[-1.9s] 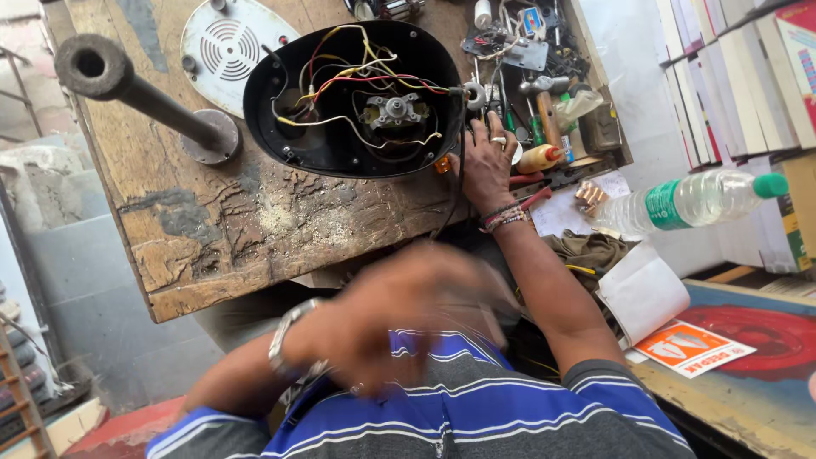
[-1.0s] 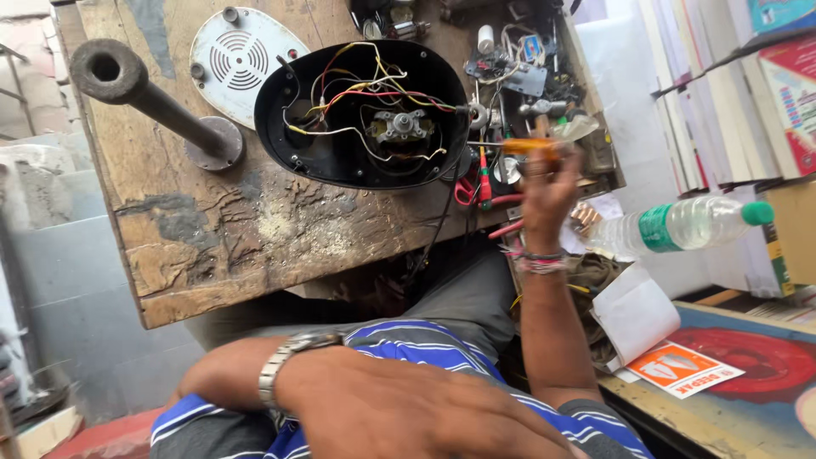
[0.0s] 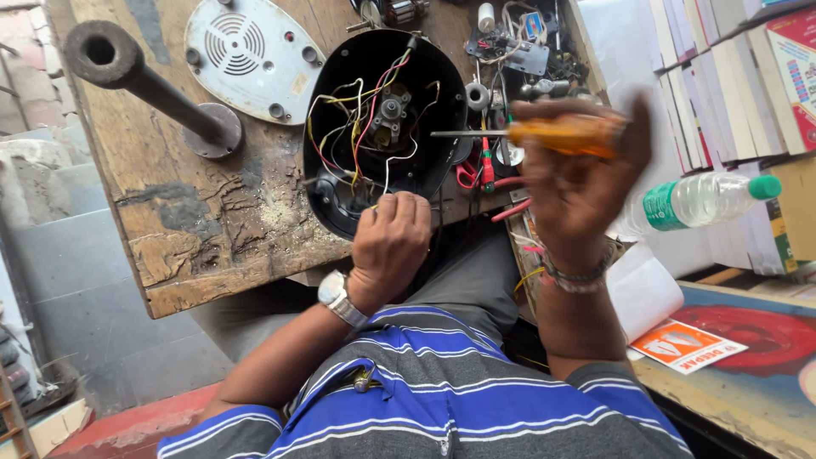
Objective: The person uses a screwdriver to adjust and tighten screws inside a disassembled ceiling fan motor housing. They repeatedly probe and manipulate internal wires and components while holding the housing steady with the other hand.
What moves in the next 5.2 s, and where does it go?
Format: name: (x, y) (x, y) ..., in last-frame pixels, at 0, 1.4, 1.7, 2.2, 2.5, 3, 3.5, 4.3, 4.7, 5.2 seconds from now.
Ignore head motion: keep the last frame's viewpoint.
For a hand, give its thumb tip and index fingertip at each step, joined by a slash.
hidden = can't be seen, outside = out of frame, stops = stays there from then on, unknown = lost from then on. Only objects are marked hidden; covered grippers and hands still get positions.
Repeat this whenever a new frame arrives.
orange-handled screwdriver: (535, 133) (490, 76) (491, 71) (484, 63) (477, 71) (477, 59) (448, 76) (428, 84) (435, 48) (430, 97)
black motor housing with wires: (383, 134) (395, 139) (395, 136) (391, 132) (388, 141) (380, 131) (365, 124) (358, 130) (349, 112) (353, 136)
left hand: (413, 210)/(408, 203) (425, 218)/(423, 210) (426, 218)/(423, 209) (421, 215)/(418, 206) (419, 218)/(416, 211) (412, 214)/(411, 206) (388, 209)/(386, 213) (383, 212)/(380, 217) (378, 199)/(374, 206) (378, 224)/(377, 219)
right hand: (533, 140)/(643, 101) (475, 86)/(512, 34) (475, 80)/(516, 24) (468, 74)/(508, 15) (461, 83)/(499, 27) (452, 69)/(495, 16) (463, 18)/(447, 46) (425, 32)/(426, 63) outside (440, 62)/(443, 86)

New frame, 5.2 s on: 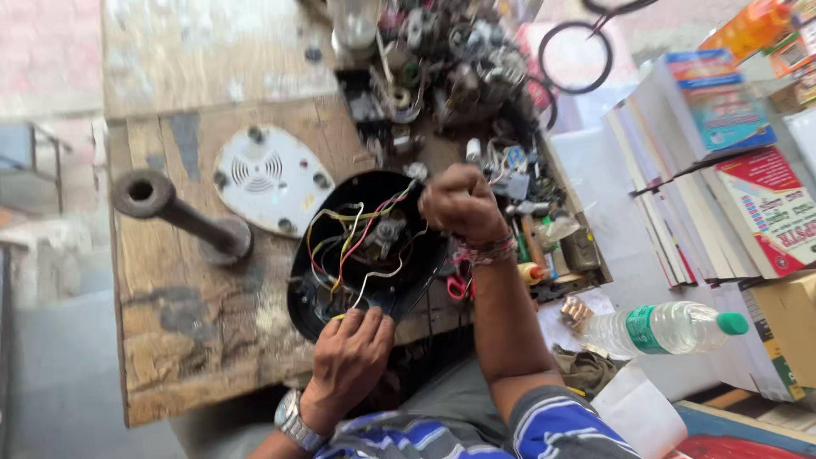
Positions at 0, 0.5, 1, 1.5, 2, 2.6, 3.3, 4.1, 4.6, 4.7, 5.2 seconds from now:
orange-handled screwdriver: (433, 219) (441, 191) (440, 171) (438, 170) (433, 157) (434, 170) (444, 170) (437, 172) (434, 171) (442, 174) (437, 179)
black motor housing with wires: (366, 252) (367, 224) (371, 210) (372, 207) (371, 213) (370, 220) (376, 220) (371, 215) (372, 220) (373, 222) (366, 218)
left hand: (382, 326)/(382, 321) (386, 296)/(379, 306) (385, 284)/(383, 288) (386, 280)/(384, 286) (385, 281)/(382, 289) (383, 290)/(381, 296) (386, 288)/(385, 296) (384, 285)/(381, 292) (385, 291)/(382, 299) (385, 293)/(382, 299) (377, 289)/(375, 299)
right hand: (442, 194)/(444, 210) (451, 144)/(441, 148) (442, 161)/(458, 155) (413, 167)/(412, 143) (406, 166)/(434, 141) (427, 157)/(437, 151) (433, 152)/(454, 148) (425, 158)/(440, 149) (421, 175)/(421, 147) (424, 166)/(454, 132) (426, 159)/(448, 153)

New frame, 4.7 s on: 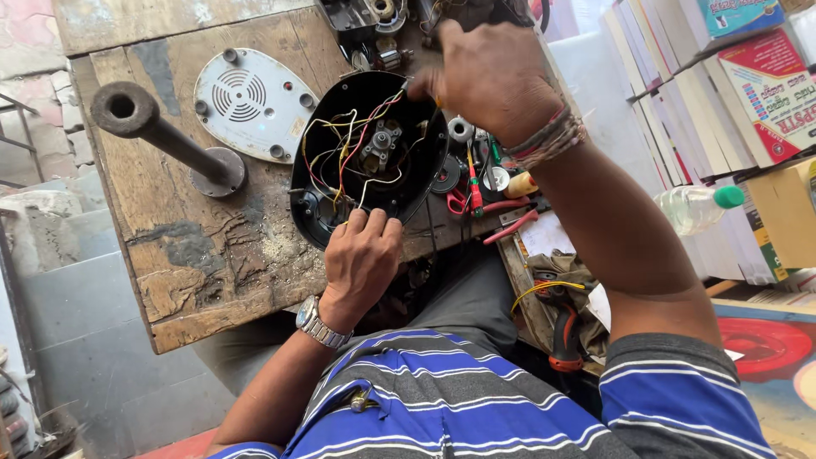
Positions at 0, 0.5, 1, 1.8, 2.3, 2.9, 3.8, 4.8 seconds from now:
orange-handled screwdriver: (437, 99) (433, 104) (437, 83) (427, 148) (424, 143) (419, 144) (407, 117) (403, 125)
black motor housing with wires: (369, 158) (361, 154) (359, 150) (367, 154) (361, 152) (359, 152) (347, 130) (349, 136)
left hand: (388, 230)/(386, 237) (380, 227)/(379, 236) (366, 248)/(368, 226) (407, 237)/(410, 217) (401, 234)/(403, 215) (398, 234)/(402, 215) (395, 214)/(396, 196) (395, 221)/(395, 200)
right hand: (418, 91)/(447, 51) (420, 82)/(443, 75) (421, 90)/(438, 31) (414, 162)/(427, 108) (410, 155)/(419, 104) (404, 158)/(411, 107) (408, 97)/(407, 83) (418, 83)/(402, 97)

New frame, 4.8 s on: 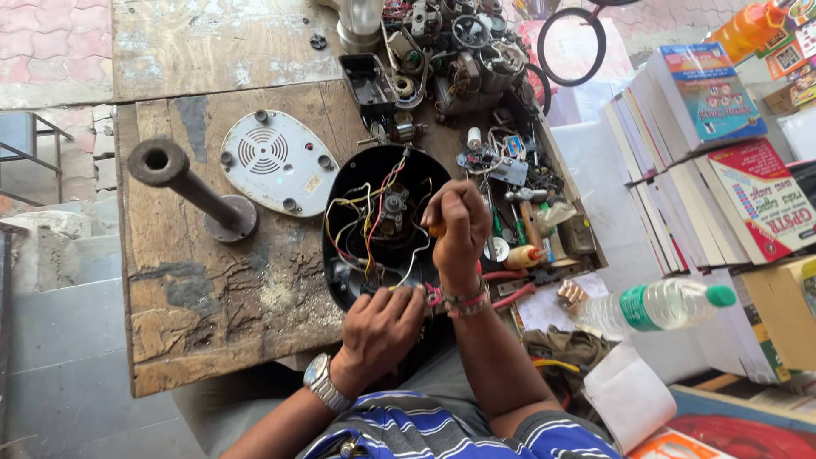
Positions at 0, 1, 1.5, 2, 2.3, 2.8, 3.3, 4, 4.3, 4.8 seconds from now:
orange-handled screwdriver: (435, 228) (435, 220) (438, 217) (446, 210) (437, 213) (436, 208) (435, 205) (432, 198) (434, 202) (438, 192)
black motor housing with wires: (386, 228) (392, 225) (394, 224) (392, 222) (391, 221) (389, 218) (390, 214) (389, 210) stops
left hand: (418, 306)/(420, 287) (421, 298)/(424, 283) (424, 295)/(426, 279) (422, 291)/(423, 276) (420, 289)/(422, 275) (419, 288)/(421, 274) (420, 284)/(423, 269) (420, 280)/(422, 265) stops
right hand: (451, 197)/(436, 206) (420, 223)/(420, 225) (439, 174)/(437, 183) (449, 181)/(446, 172) (443, 177)/(433, 178) (437, 174)/(433, 168) (434, 173)/(429, 166) (436, 165)/(428, 160) (439, 163)/(433, 163) (446, 151)/(435, 150)

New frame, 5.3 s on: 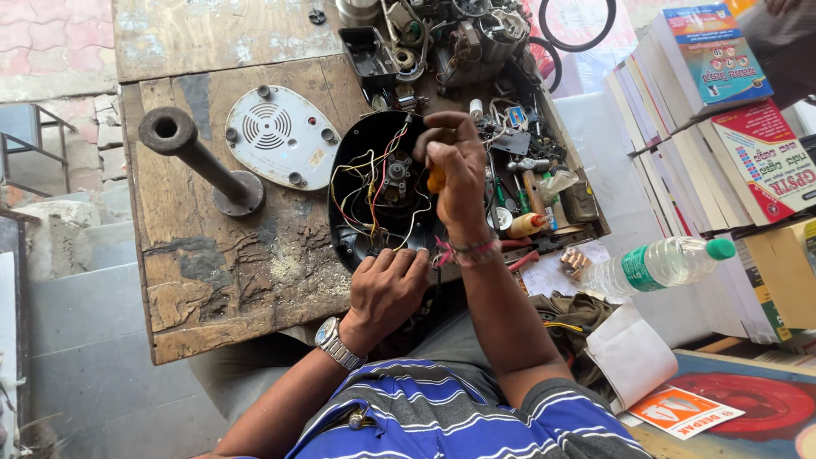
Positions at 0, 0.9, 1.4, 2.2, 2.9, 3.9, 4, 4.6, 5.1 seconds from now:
orange-handled screwdriver: (435, 181) (479, 172) (443, 156) (364, 149) (387, 128) (345, 135) stops
black motor housing with wires: (389, 195) (377, 179) (356, 175) (371, 179) (367, 173) (363, 175) stops
left hand: (423, 264)/(424, 251) (377, 268)/(380, 257) (340, 246)/(337, 240) (381, 247)/(383, 248) (383, 247)/(385, 241) (374, 244)/(376, 245) stops
right hand: (437, 148)/(433, 141) (548, 128)/(534, 137) (509, 118)/(484, 126) (356, 113)/(358, 119) (425, 73)/(415, 94) (334, 87)/(340, 110) (331, 84)/(337, 108) (336, 76)/(344, 108) (337, 74)/(342, 105)

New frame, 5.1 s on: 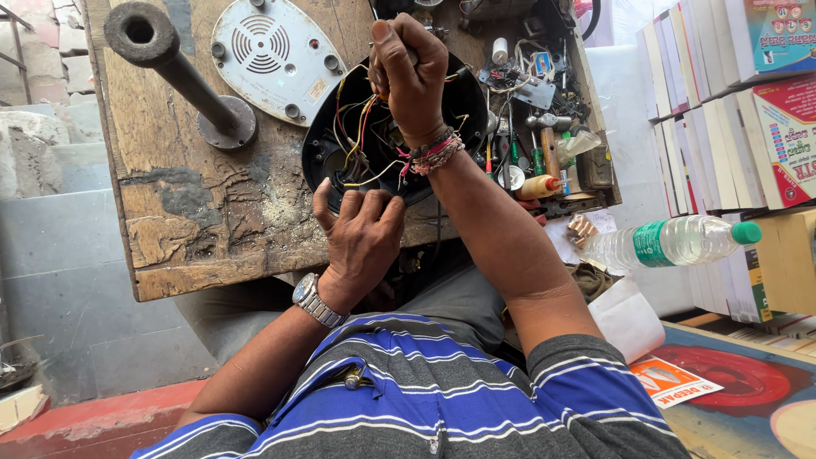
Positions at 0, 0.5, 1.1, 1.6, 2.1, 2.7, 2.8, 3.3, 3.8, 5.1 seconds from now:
orange-handled screwdriver: (380, 91) (379, 90) (383, 89) (383, 83) (379, 70) (389, 70) (381, 73) (378, 71) (381, 56) (385, 52)
black motor housing with wires: (390, 131) (389, 132) (393, 131) (394, 127) (392, 122) (391, 126) (389, 126) (390, 118) (390, 112) (388, 109)
left hand: (395, 204)/(395, 207) (395, 206)/(396, 208) (396, 206)/(397, 207) (397, 203)/(397, 206) (397, 199)/(398, 202) (399, 199)/(396, 201) (397, 200)/(396, 202) (397, 191)/(397, 190) (398, 185)/(396, 186) (395, 183)/(393, 181)
right hand: (383, 26)/(383, 60) (382, 26)/(381, 61) (389, 23)/(387, 59) (388, 19)/(385, 53) (382, 7)/(373, 19) (387, 13)/(382, 45) (377, 16)/(387, 54) (348, 63)/(387, 44) (375, 32)/(380, 8) (367, 50)/(359, 23)

